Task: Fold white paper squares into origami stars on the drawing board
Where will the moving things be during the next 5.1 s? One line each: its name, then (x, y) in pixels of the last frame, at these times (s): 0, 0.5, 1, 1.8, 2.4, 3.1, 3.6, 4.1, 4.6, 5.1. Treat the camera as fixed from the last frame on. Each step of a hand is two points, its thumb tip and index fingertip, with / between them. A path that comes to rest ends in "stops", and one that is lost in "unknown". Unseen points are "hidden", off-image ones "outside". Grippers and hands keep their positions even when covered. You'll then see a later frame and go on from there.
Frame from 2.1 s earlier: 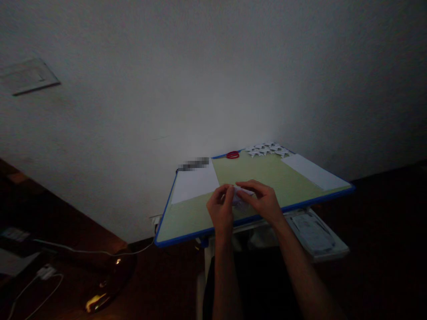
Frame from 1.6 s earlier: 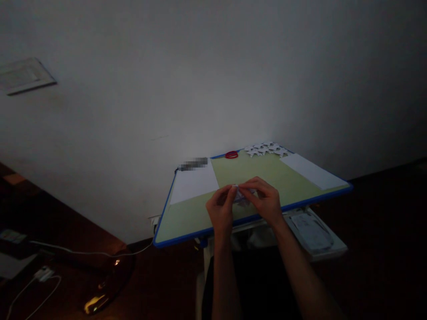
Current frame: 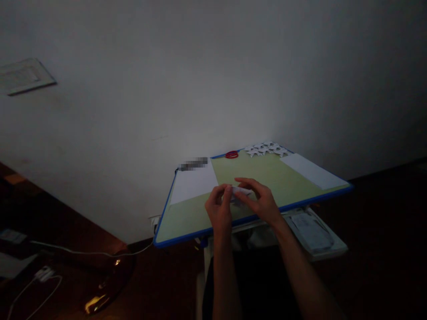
left hand: (231, 188)/(230, 188) (231, 188)/(231, 188) (231, 188)/(230, 188) (229, 187)/(227, 187) (234, 187)/(231, 183) (242, 190)/(238, 187) (240, 190)/(236, 188) (241, 192)/(237, 190) (241, 192)/(237, 190) (244, 194)/(243, 194)
right hand: (236, 193)/(234, 182) (237, 195)/(235, 190) (238, 191)/(232, 190) (233, 200)/(234, 193) (237, 194)/(241, 191) (242, 186)/(241, 186) (241, 191)/(242, 186) (243, 187)/(243, 191) (245, 185)/(245, 190) (243, 191)/(242, 193)

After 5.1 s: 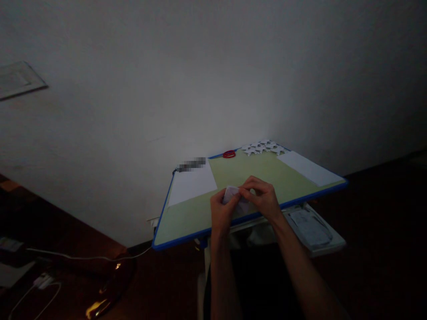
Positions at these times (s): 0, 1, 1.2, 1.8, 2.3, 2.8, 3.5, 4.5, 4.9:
folded white paper: (237, 198) (237, 197) (237, 196) (237, 196) (238, 199) (239, 198) (233, 202) (238, 187) (235, 190)
left hand: (241, 193)/(241, 194) (239, 197)/(240, 194) (238, 193)/(240, 193) (235, 189)/(234, 191) (238, 193)/(239, 196) (237, 190)/(237, 192) (226, 186)/(224, 185) (237, 189)/(235, 187) (235, 190)/(233, 192)
right hand: (240, 190)/(239, 193) (240, 188)/(239, 192) (240, 188)/(240, 191) (240, 189)/(241, 192) (241, 192)/(244, 195) (241, 191)/(242, 194) (233, 210)/(226, 189) (240, 187)/(243, 191) (237, 189)/(240, 194)

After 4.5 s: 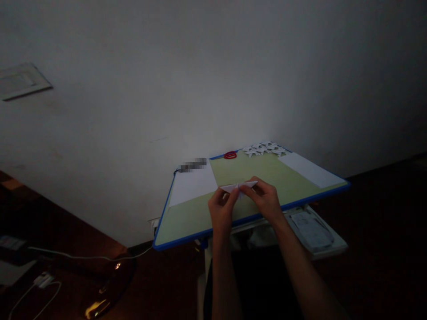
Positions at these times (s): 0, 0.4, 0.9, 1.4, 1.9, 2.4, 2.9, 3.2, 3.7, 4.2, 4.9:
folded white paper: (239, 188) (237, 190) (235, 192) (237, 191) (235, 192) (229, 190) (239, 187) (239, 187) (237, 190) (233, 192) (238, 190)
left hand: (238, 190)/(236, 188) (236, 190)/(235, 192) (233, 191)/(232, 192) (237, 191)/(235, 192) (234, 191)/(232, 193) (224, 189)/(223, 190) (237, 190)/(234, 192) (239, 190)/(236, 191) (238, 189)/(236, 188) (236, 190)/(234, 192) (234, 189)/(232, 192)
right hand: (241, 188)/(244, 192) (238, 190)/(241, 195) (238, 194)/(241, 197) (240, 191)/(242, 194) (237, 192)/(240, 195) (239, 186)/(244, 192) (243, 187)/(243, 186) (243, 187)/(241, 187) (239, 190)/(237, 186) (236, 193)/(234, 188) (241, 188)/(243, 173)

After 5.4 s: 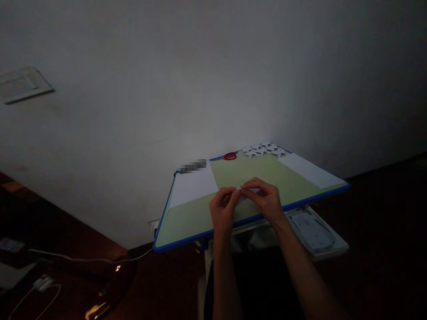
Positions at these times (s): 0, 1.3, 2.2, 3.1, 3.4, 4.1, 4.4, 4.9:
left hand: (240, 192)/(239, 192) (233, 191)/(231, 193) (233, 189)/(230, 191) (234, 190)/(233, 194) (237, 192)/(235, 197) (240, 192)/(235, 195) (232, 190)/(235, 195) (228, 189)/(233, 193)

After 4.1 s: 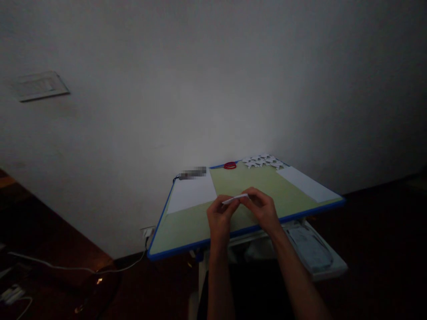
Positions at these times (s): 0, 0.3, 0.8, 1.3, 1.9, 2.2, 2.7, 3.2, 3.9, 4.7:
left hand: (240, 201)/(235, 203) (232, 198)/(235, 203) (229, 196)/(233, 201) (226, 194)/(232, 205) (236, 195)/(235, 202) (235, 196)/(235, 202) (235, 197)/(234, 199) (236, 198)/(234, 199) (235, 201)/(234, 203) (235, 202)/(237, 201)
right hand: (241, 199)/(243, 200) (243, 196)/(244, 200) (240, 198)/(242, 201) (239, 198)/(241, 197) (240, 194)/(241, 189) (238, 195)/(239, 193) (240, 195)/(240, 192) (241, 194)/(241, 191) (239, 196)/(239, 193) (237, 202)/(238, 199)

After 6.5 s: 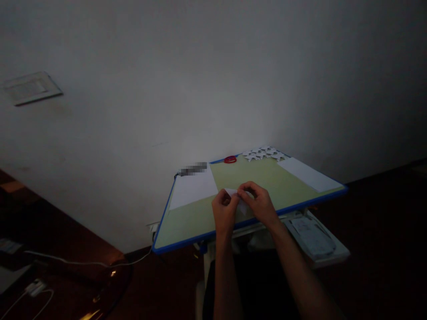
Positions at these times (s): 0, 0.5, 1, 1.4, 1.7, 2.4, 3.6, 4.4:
folded white paper: (239, 200) (239, 201) (239, 200) (240, 200) (241, 196) (241, 196) (233, 185) (237, 185)
right hand: (238, 191)/(238, 192) (238, 194)/(238, 195) (239, 193)/(239, 193) (240, 191)/(241, 192) (242, 188)/(243, 189) (243, 187)/(243, 189) (237, 190)/(241, 175) (237, 193)/(243, 173)

